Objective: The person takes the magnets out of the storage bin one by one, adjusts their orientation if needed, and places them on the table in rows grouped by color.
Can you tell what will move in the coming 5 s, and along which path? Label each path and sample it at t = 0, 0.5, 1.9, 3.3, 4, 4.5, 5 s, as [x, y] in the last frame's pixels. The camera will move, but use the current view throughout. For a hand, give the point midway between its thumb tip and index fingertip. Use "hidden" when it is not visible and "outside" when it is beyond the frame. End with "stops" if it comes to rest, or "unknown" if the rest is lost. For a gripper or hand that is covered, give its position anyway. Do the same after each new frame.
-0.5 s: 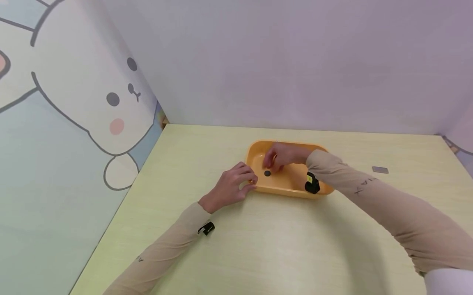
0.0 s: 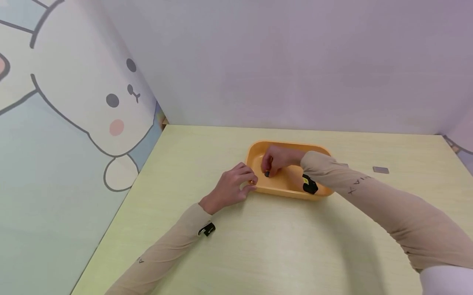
round black magnet: [267, 174] [270, 175] [296, 170] [328, 173] [341, 174] [350, 178] [357, 181]
right hand: [268, 174] [271, 176] [299, 172] [333, 175] [345, 176] [355, 182] [362, 183]

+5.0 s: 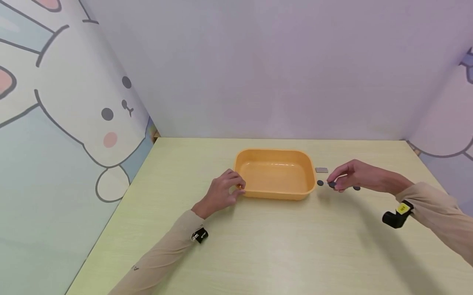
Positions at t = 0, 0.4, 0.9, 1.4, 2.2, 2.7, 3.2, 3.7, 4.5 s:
round black magnet: [332, 184] [335, 185] [342, 186] [346, 185] [357, 186] [363, 185] [367, 185] [370, 188] [371, 188]
right hand: [336, 186] [340, 187] [347, 188] [353, 188] [364, 188] [369, 187] [373, 187] stops

